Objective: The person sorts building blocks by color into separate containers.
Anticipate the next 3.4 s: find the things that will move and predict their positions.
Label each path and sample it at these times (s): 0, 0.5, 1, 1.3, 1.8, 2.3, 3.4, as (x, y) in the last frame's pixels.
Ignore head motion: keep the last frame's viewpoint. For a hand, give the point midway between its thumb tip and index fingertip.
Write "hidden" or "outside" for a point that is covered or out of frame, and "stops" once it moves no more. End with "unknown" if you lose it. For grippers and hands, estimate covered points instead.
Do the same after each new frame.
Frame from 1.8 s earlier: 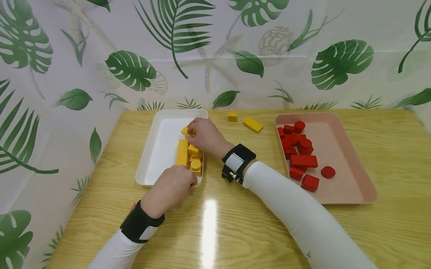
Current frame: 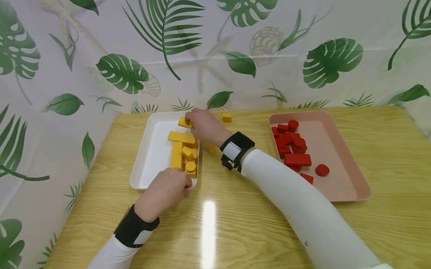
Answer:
flat yellow rectangular block: (186, 123) (191, 130) stops
small yellow block: (227, 117) (227, 117) (214, 119) (206, 120) (192, 122) (195, 131) (195, 131)
yellow disc block: (213, 148) (213, 148) (213, 148) (213, 148) (213, 148) (213, 148) (208, 136)
right hand: (200, 128) (202, 125) (225, 117) (226, 118) (198, 125) (200, 126) (214, 139)

